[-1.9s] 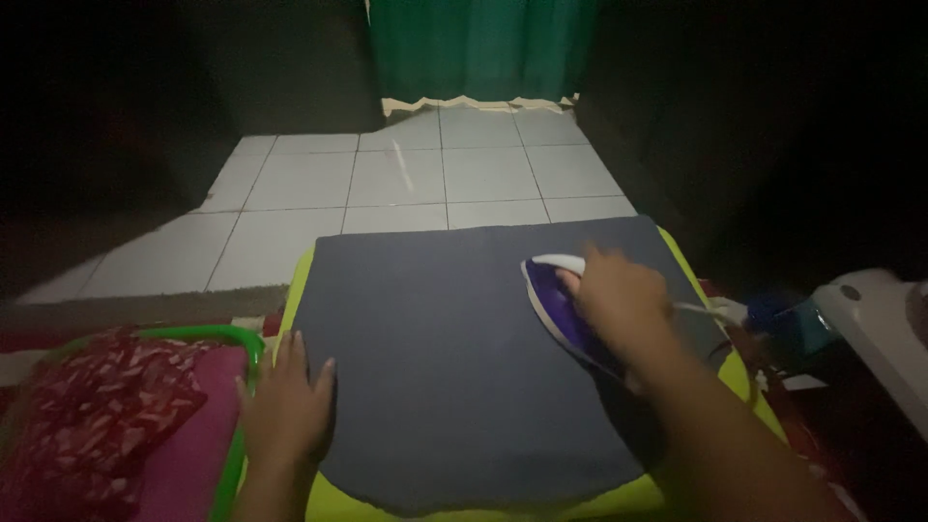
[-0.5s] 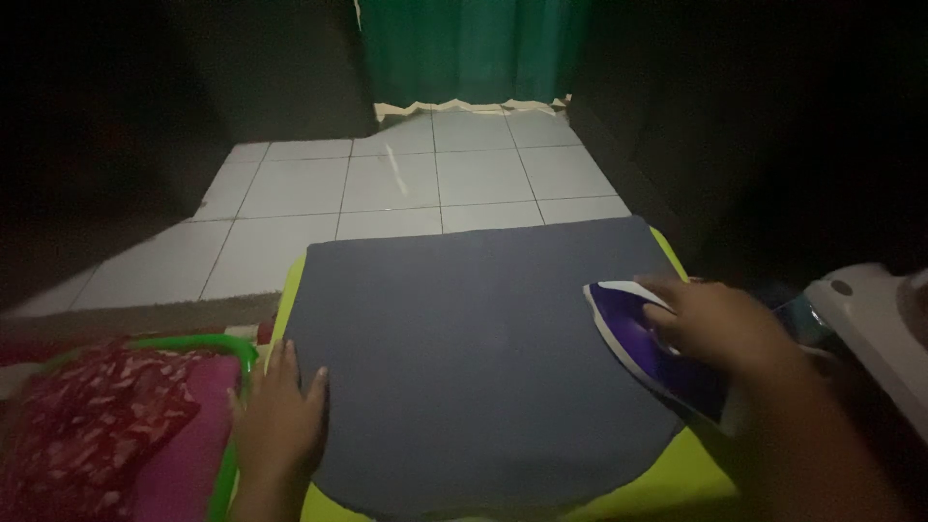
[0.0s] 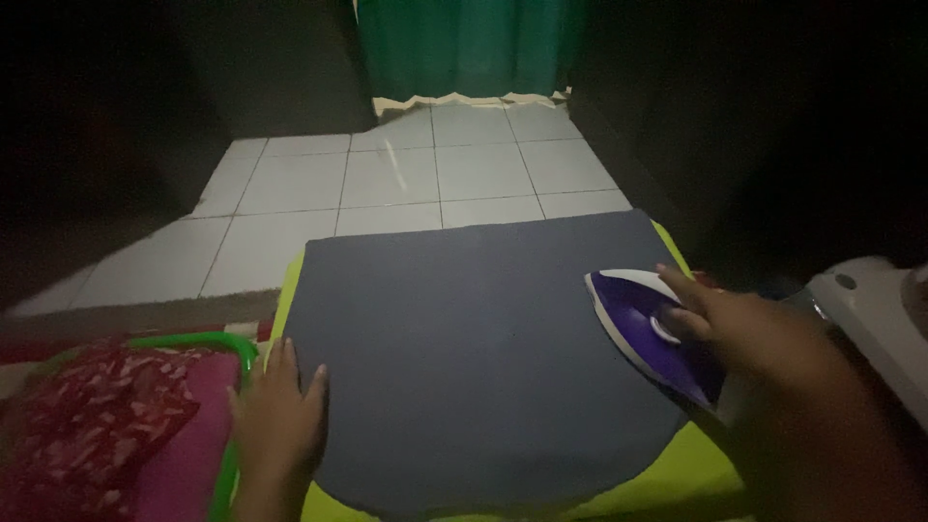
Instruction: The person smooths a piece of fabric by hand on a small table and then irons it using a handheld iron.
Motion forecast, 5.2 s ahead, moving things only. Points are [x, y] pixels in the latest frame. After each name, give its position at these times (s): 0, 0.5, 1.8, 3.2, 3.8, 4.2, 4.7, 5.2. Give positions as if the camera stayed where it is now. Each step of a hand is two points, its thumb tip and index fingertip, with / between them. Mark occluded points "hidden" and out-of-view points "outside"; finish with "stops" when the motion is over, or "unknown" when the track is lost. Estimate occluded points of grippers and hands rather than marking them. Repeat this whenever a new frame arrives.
purple and white iron: [655, 334] [636, 275] [562, 279] [532, 303] [544, 407] [495, 350] [460, 442] [423, 464]
left hand: [321, 373]/[284, 347] [322, 372]/[287, 347] [322, 374]/[287, 348] [320, 372]/[284, 346] [321, 374]/[282, 348] [320, 373]/[283, 346] [312, 374]/[282, 347] [295, 370]/[285, 345]
right hand: [672, 321]/[660, 277] [646, 235]/[661, 215] [562, 243]/[571, 217] [520, 273]/[523, 247] [552, 392]/[521, 365] [487, 331]/[482, 299] [450, 434]/[426, 407] [427, 477]/[386, 454]

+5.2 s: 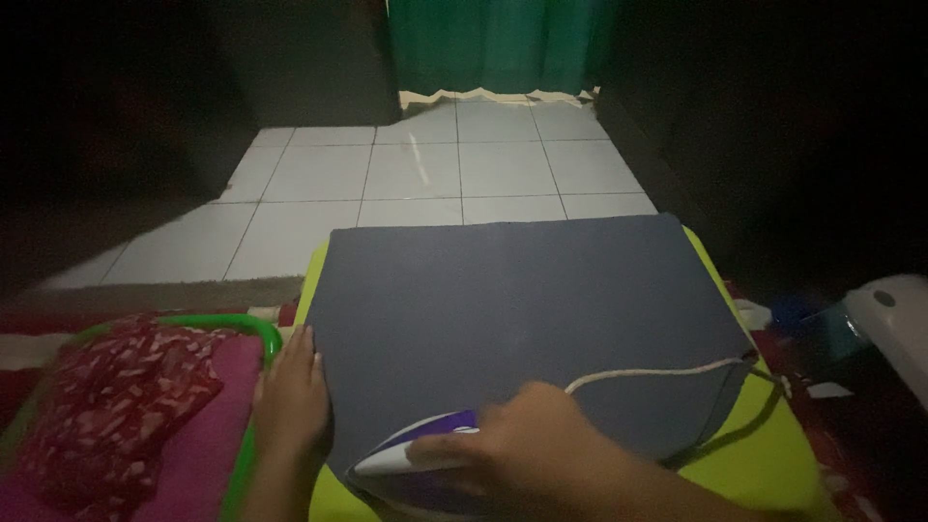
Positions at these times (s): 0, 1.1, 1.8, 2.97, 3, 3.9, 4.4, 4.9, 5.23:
purple and white iron: [442, 461] [428, 456] [436, 419] [549, 464] [550, 463] [603, 381] [596, 337] [627, 407] [602, 301]
right hand: [446, 474]/[406, 448] [420, 471]/[394, 433] [427, 416]/[414, 373] [562, 483]/[545, 436] [559, 486]/[543, 437] [602, 344]/[632, 328] [593, 295]/[609, 279] [632, 367]/[645, 347] [602, 262]/[632, 253]

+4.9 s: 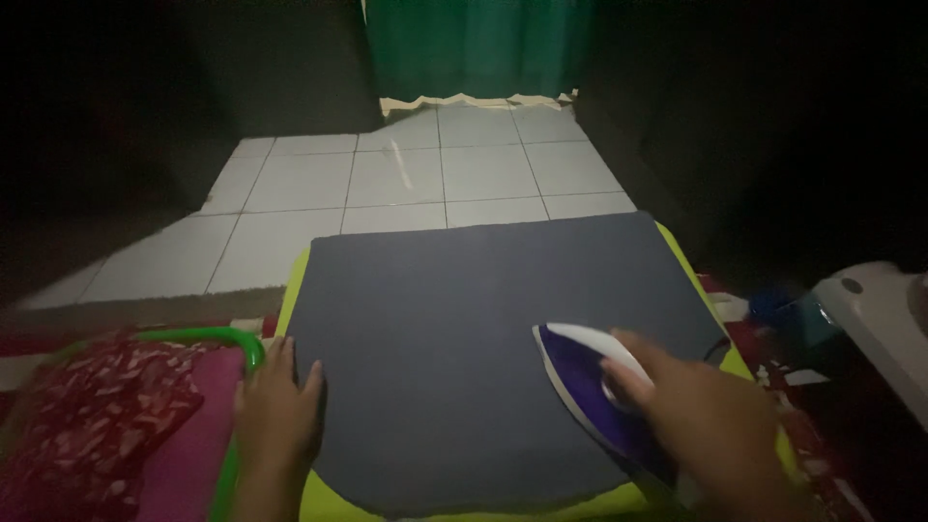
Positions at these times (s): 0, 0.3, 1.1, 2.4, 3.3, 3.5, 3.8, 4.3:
purple and white iron: [606, 399] [580, 297] [662, 330] [557, 256] [630, 342] [620, 385] [603, 342] [595, 286]
right hand: [608, 359]/[622, 339] [578, 258]/[608, 248] [669, 287]/[683, 280] [551, 213]/[582, 214] [630, 301]/[656, 302] [625, 343]/[645, 332] [607, 296]/[633, 287] [597, 241]/[614, 230]

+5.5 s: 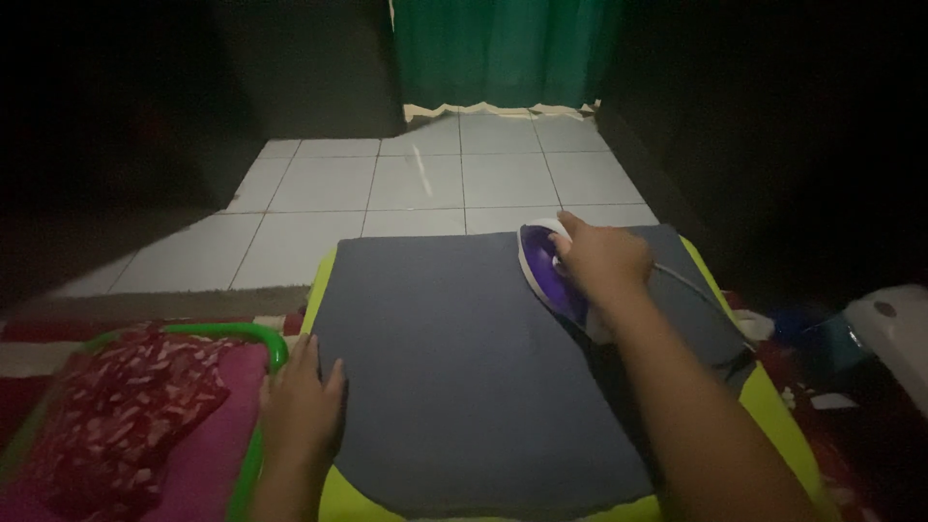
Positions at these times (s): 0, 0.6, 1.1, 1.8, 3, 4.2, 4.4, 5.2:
purple and white iron: [558, 276] [607, 414] [587, 413] [482, 276] [439, 424] [416, 276] [402, 280] [395, 321]
left hand: [336, 365]/[309, 342] [333, 366]/[305, 342] [333, 367]/[304, 341] [333, 366]/[310, 342] [300, 369]/[297, 346] [290, 367]/[304, 386] [288, 364]/[299, 385] [296, 369]/[297, 382]
right hand: [555, 236]/[574, 216] [611, 387]/[609, 346] [587, 398]/[587, 355] [469, 247]/[481, 221] [435, 420]/[420, 381] [397, 249]/[408, 224] [380, 262]/[387, 233] [374, 304]/[380, 267]

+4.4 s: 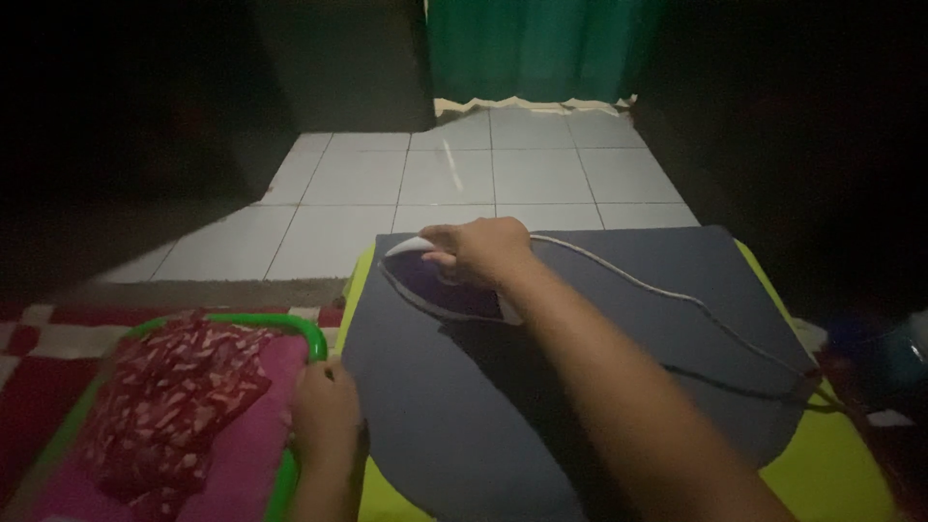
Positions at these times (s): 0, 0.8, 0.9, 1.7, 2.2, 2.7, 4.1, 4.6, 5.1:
purple and white iron: [447, 281] [439, 322] [438, 335] [446, 427] [460, 455] [494, 300] [485, 369] [492, 279] [450, 360]
left hand: [332, 360]/[340, 381] [339, 365]/[338, 377] [325, 357]/[334, 371] [316, 353]/[331, 370] [347, 357]/[325, 356] [360, 367]/[355, 343] [360, 370]/[361, 343] [358, 369]/[358, 344] [339, 366]/[329, 351]
right hand: [426, 262]/[432, 232] [421, 305]/[425, 268] [422, 321]/[418, 285] [438, 423]/[428, 380] [455, 441]/[449, 397] [488, 268]/[507, 249] [480, 343]/[490, 313] [483, 248]/[499, 237] [442, 343]/[431, 309]

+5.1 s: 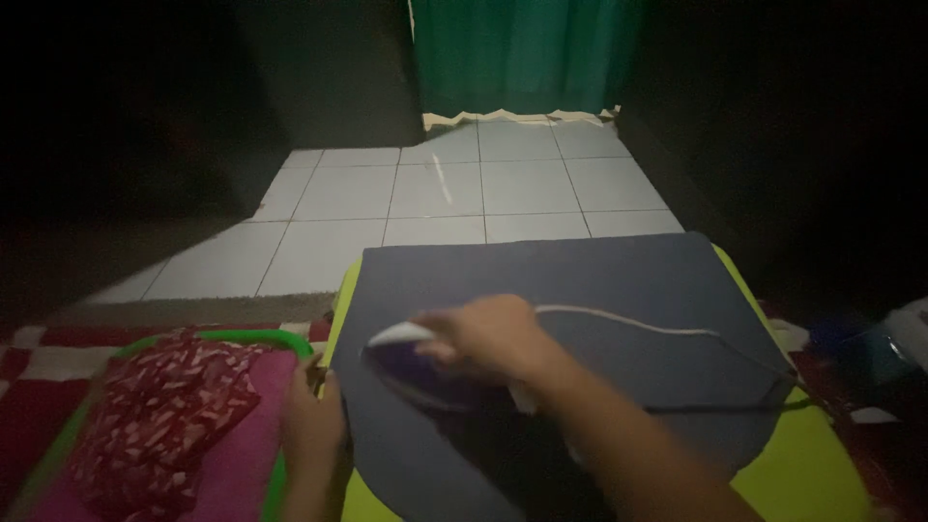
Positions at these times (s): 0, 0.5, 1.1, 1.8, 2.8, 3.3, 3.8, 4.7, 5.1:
purple and white iron: [438, 370] [436, 411] [435, 425] [574, 316] [665, 431] [669, 306] [703, 307] [646, 363] [613, 287]
left hand: [327, 379]/[317, 365] [325, 378]/[318, 367] [332, 377]/[322, 361] [340, 384]/[346, 361] stops
right hand: [428, 352]/[417, 319] [428, 401]/[429, 363] [433, 420]/[423, 375] [575, 279]/[596, 262] [667, 399]/[671, 365] [676, 270]/[704, 252] [713, 270]/[736, 265] [648, 339]/[659, 306] [602, 257]/[627, 229]

